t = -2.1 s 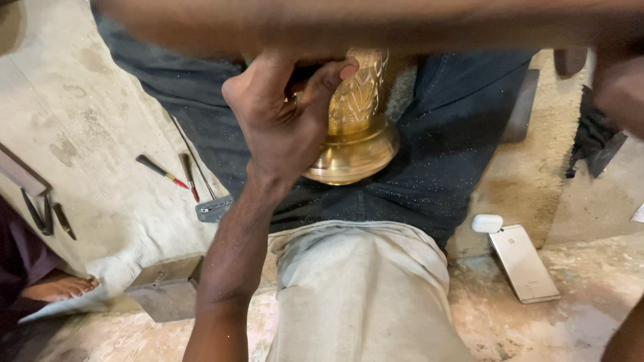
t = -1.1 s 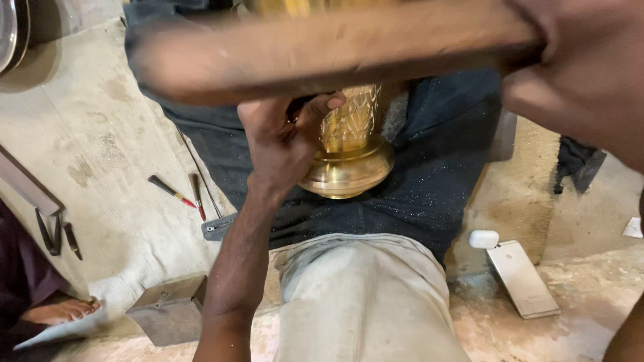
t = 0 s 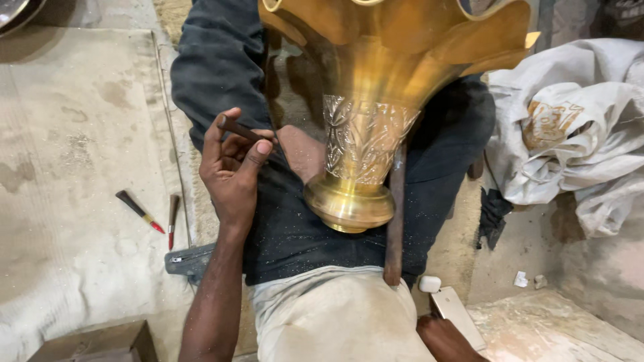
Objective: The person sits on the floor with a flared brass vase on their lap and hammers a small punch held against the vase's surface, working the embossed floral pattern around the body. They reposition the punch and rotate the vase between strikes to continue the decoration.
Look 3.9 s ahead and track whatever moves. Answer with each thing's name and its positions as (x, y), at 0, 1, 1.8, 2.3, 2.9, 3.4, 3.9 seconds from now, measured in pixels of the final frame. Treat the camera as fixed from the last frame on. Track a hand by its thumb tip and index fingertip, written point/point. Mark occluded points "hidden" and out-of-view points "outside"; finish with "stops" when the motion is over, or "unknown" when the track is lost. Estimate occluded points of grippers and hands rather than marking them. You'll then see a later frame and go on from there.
small metal punch: (247, 132) hidden (411, 99) (417, 106) (409, 115) (408, 113) (404, 110)
wooden striking stick: (396, 211) (396, 211) (549, 195) (525, 139) (566, 161) (560, 132) (568, 164)
left hand: (267, 142)/(236, 109) (336, 119)/(318, 79) (395, 108)/(433, 93) (394, 108)/(433, 91) (385, 125)/(429, 104) (382, 124)/(423, 98) (382, 122)/(416, 99)
right hand: (427, 348)/(425, 337) (424, 300)/(434, 298) (476, 233)/(503, 202) (482, 200)/(511, 171) (496, 200)/(512, 173) (500, 197)/(515, 171) (499, 204)/(517, 170)

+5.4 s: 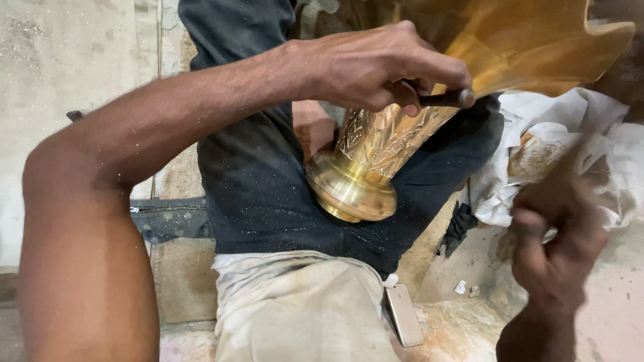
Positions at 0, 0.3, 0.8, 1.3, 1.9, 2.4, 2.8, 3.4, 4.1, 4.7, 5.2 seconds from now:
small metal punch: (443, 100) (423, 97) (451, 74) (447, 71) (473, 80) (462, 80) (453, 79) (441, 79) (449, 81) (436, 70) (438, 67)
wooden striking stick: (574, 166) (492, 126) (566, 68) (539, 50) (543, 64) (549, 76) (525, 80) (507, 70) (521, 72) (522, 59) (518, 43)
left hand: (418, 102)/(462, 92) (415, 99)/(455, 94) (439, 94)/(477, 52) (436, 91)/(462, 60) (460, 98)/(489, 62) (462, 91)/(495, 66) (453, 89)/(478, 69) (433, 93)/(459, 63) (443, 86)/(466, 74) (432, 90)/(451, 52) (435, 88)/(455, 55)
right hand: (531, 204)/(546, 197) (519, 200)/(544, 175) (554, 134)/(621, 101) (570, 127)/(604, 97) (575, 128)/(616, 114) (588, 134)/(618, 103) (575, 144)/(597, 127) (555, 122)/(577, 109) (561, 132)/(588, 104) (575, 114)/(603, 85) (572, 106)/(597, 79)

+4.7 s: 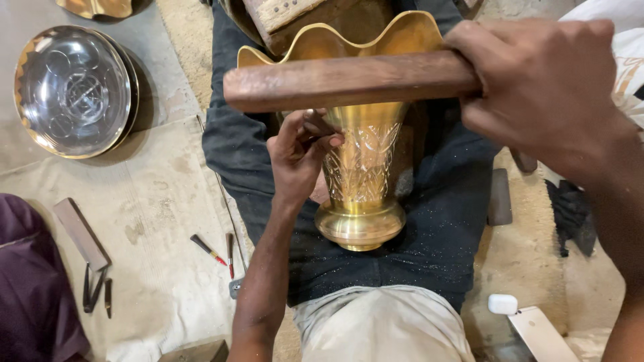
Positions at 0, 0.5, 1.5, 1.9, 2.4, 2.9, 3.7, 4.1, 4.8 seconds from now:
small metal punch: (322, 125) (322, 122) (321, 126) (322, 124) (320, 118) (314, 91) (301, 36) (307, 42) hidden
wooden striking stick: (367, 80) (347, 78) (369, 90) (370, 90) (373, 78) (378, 82) (434, 159) (435, 158) (337, 107)
left hand: (336, 136)/(320, 108) (338, 133)/(324, 108) (335, 132)/(327, 112) (333, 131)/(326, 107) (327, 124)/(321, 105) (326, 117)/(320, 101) (316, 57)/(294, 8) (322, 68)/(299, 26) (320, 134)/(309, 128)
right hand: (469, 82)/(462, 48) (455, 79)/(447, 49) (459, 94)/(459, 69) (463, 94)/(461, 70) (466, 75)/(458, 45) (457, 103)/(457, 69) (394, 210)/(400, 199) (394, 210)/(399, 199) (423, 106)/(408, 70)

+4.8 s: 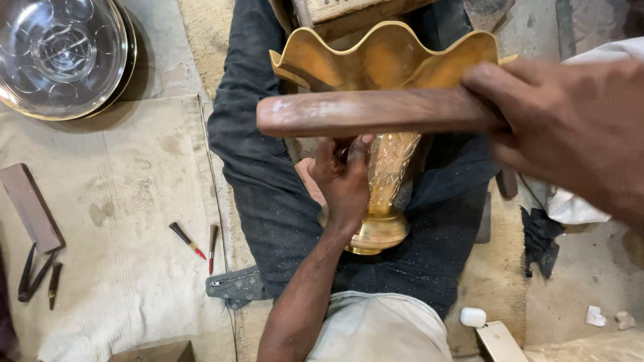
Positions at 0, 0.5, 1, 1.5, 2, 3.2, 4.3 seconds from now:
wooden striking stick: (392, 111) (374, 111) (371, 115) (384, 112) (391, 121) (391, 115) (423, 126)
left hand: (364, 135)/(354, 127) (374, 134)/(359, 127) (381, 139)/(366, 131) (382, 137)/(371, 130) (388, 136)/(374, 125) (392, 140)/(379, 127) (399, 147)/(386, 136)
right hand: (484, 124)/(479, 86) (460, 90)/(445, 58) (472, 100)/(470, 72) (486, 105)/(485, 74) (498, 107)/(492, 76) (504, 117)/(517, 87) (511, 126)/(532, 99)

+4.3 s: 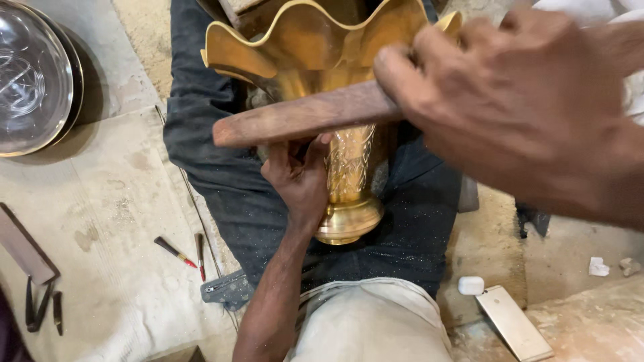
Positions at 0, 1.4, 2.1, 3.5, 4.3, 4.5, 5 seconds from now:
flared brass vase: (347, 131) (344, 118) (334, 120) (354, 125) stops
small metal punch: hidden hidden hidden (294, 113) (308, 116) (317, 118) (326, 124)
wooden striking stick: (322, 113) (486, 51) (487, 39) (312, 72) (335, 74) (349, 73) (372, 84)
left hand: (324, 135)/(309, 124) (289, 188)/(262, 171) (271, 177)/(248, 163) (300, 126)/(296, 104) (322, 134)/(314, 109) (331, 137)/(320, 104) (332, 138)/(328, 110)
right hand: (414, 97)/(427, 64) (450, 79)/(465, 34) (431, 90)/(463, 10) (416, 84)/(413, 50) (435, 101)/(425, 69) (444, 88)/(430, 58) (466, 107)/(454, 65)

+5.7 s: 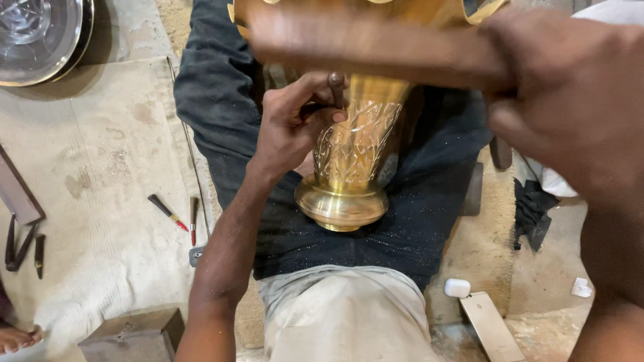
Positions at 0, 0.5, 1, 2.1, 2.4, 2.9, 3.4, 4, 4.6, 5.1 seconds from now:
small metal punch: (337, 90) (337, 93) (340, 101) (349, 111) (346, 112) (379, 91) (377, 95) (368, 104) (364, 100) (361, 100)
wooden striking stick: (392, 48) (395, 54) (392, 59) (407, 79) (380, 67) (422, 49) (396, 54) (417, 76) stops
left hand: (347, 112)/(346, 80) (348, 115)/(343, 87) (347, 113)/(342, 96) (358, 124)/(352, 92) (356, 127)/(348, 107) (377, 112)/(382, 79) (380, 112)/(382, 76) (371, 114)/(367, 88) (369, 114)/(365, 81) (365, 112)/(364, 83)
right hand: (482, 88)/(486, 39) (487, 98)/(486, 61) (489, 93)/(486, 59) (495, 99)/(503, 63) (485, 99)/(497, 71) (481, 106)/(517, 65) (502, 108)/(508, 74) (503, 111)/(497, 72) (494, 107)/(494, 82) (492, 118)/(499, 80)

